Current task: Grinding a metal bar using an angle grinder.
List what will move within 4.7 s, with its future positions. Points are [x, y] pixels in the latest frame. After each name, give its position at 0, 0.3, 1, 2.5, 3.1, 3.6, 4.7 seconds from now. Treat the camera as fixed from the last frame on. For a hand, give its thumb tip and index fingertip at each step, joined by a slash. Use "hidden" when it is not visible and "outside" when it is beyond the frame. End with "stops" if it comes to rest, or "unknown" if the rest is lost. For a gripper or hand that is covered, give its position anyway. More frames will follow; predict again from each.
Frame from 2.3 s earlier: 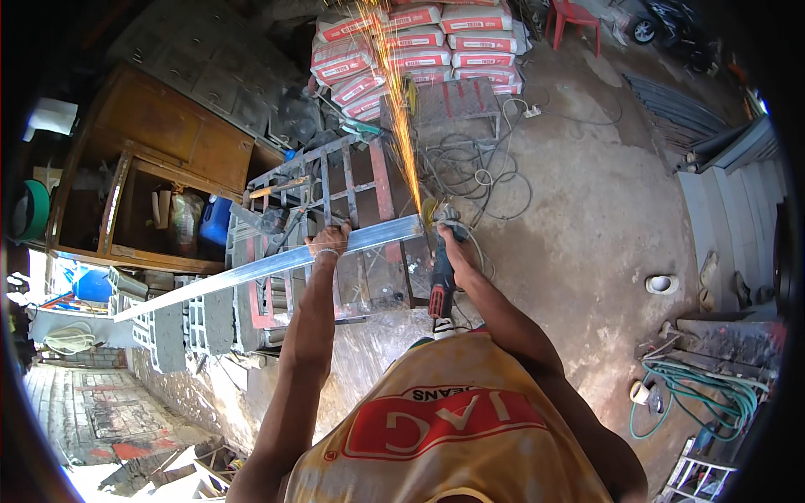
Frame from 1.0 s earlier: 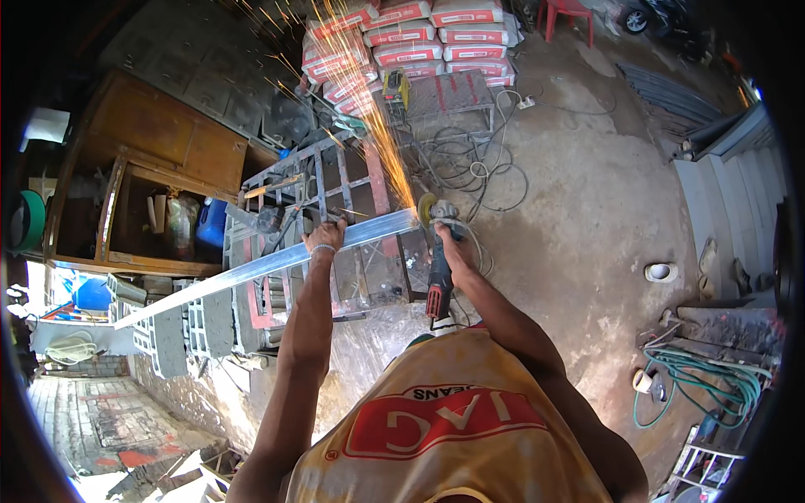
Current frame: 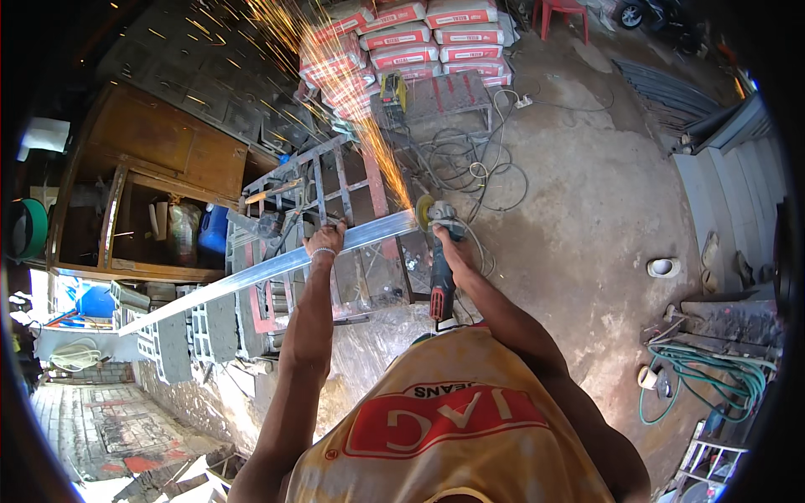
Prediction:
left hand: [342, 222]/[333, 233] [343, 221]/[335, 233] [346, 245]/[344, 226] [346, 242]/[350, 229] stops

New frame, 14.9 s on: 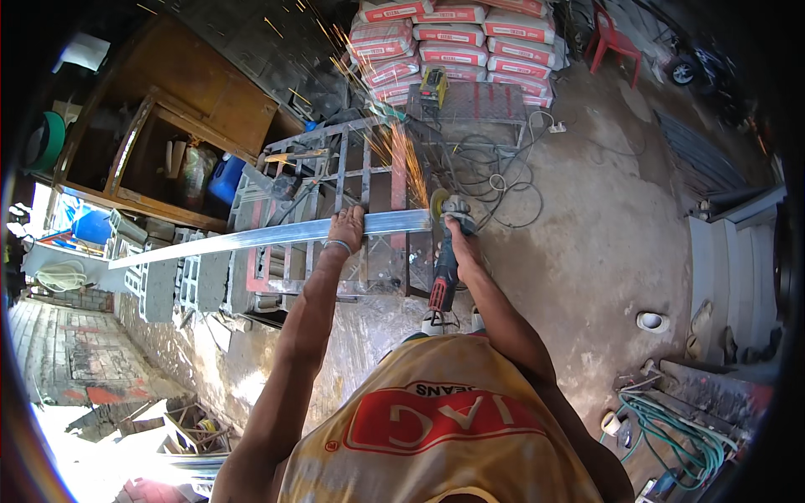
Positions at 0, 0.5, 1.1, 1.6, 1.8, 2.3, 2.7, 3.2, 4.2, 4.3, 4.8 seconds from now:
long silver metal bar: [267, 236] [268, 234] [265, 234] [265, 232] [266, 239] [267, 243] [270, 240] [270, 243] [267, 257] stops
angle grinder: [448, 251] [451, 262] [453, 258] [461, 255] [469, 260] [460, 275] [458, 276] [457, 274] [487, 263] [493, 263] [504, 250]
left hand: [356, 228]/[359, 213] [357, 227]/[359, 212] [368, 239]/[364, 210] [367, 240]/[365, 211] [367, 247]/[365, 216] [368, 243]/[365, 225] [369, 240]/[366, 225] [368, 243]/[364, 226] [360, 256]/[364, 240] [360, 258]/[365, 239] [376, 264]/[376, 240]
right hand: [446, 217]/[447, 232] [447, 231]/[447, 241] [449, 224]/[449, 238] [456, 222]/[459, 232] [462, 229]/[465, 239] [458, 236]/[458, 251] [456, 237]/[456, 253] [455, 234]/[453, 248] [484, 227]/[486, 242] [490, 225]/[491, 241] [500, 215]/[502, 227]

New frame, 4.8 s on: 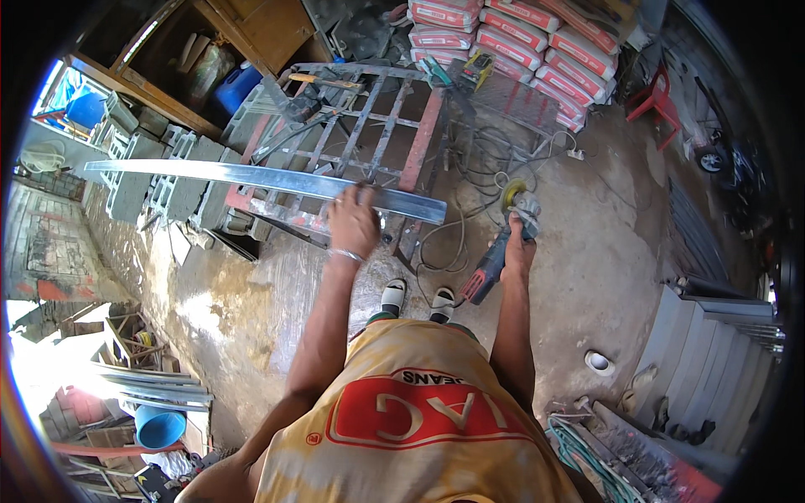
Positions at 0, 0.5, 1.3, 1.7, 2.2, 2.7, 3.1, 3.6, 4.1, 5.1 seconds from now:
long silver metal bar: [258, 176] [257, 173] [265, 181] [265, 179] [266, 178] [267, 177] [269, 180] [275, 180] [274, 180] [255, 184]
angle grinder: [503, 246] [501, 244] [482, 241] [480, 243] [481, 241] [480, 244] [478, 247] [483, 242] [478, 246] [464, 252]
left hand: [374, 218]/[383, 193] [301, 109]/[290, 90] [341, 194]/[331, 188] [340, 194]/[332, 187] [340, 194]/[333, 187] [341, 195]/[333, 188] [340, 195]/[333, 189] [340, 195]/[334, 187] [337, 196]/[331, 186] [328, 199]/[325, 190]
right hand: [512, 212]/[508, 224] [485, 227]/[504, 223] [459, 238]/[489, 230] [456, 240]/[488, 231] [455, 236]/[489, 230] [455, 240]/[490, 234] [454, 243]/[490, 237] [459, 234]/[493, 230] [455, 241]/[486, 233] [462, 227]/[466, 229]

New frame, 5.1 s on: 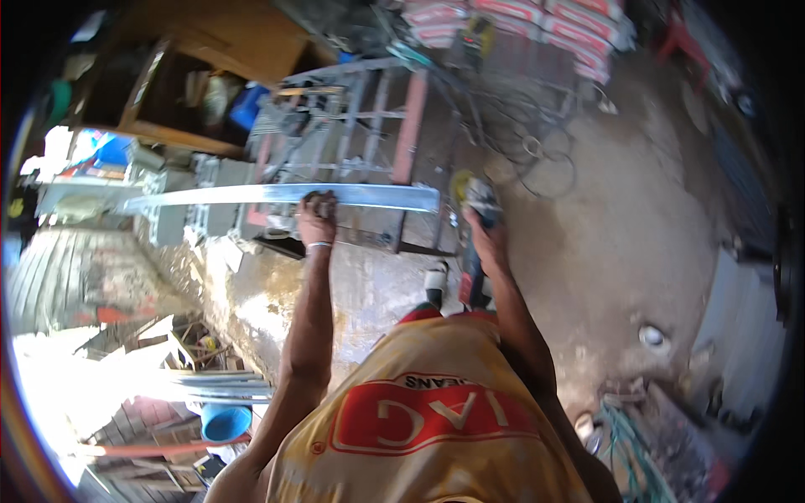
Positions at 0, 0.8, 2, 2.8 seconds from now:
long silver metal bar: [270, 194] [206, 185] [180, 291] [178, 453]
angle grinder: [478, 235] hidden hidden [554, 364]
left hand: [338, 197]/[334, 189] [230, 181]/[219, 187] [164, 299]/[173, 284] [157, 487]/[149, 468]
right hand: [471, 210]/[481, 211] [525, 193]/[522, 199] [519, 271]/[523, 265] [584, 357]/[580, 347]

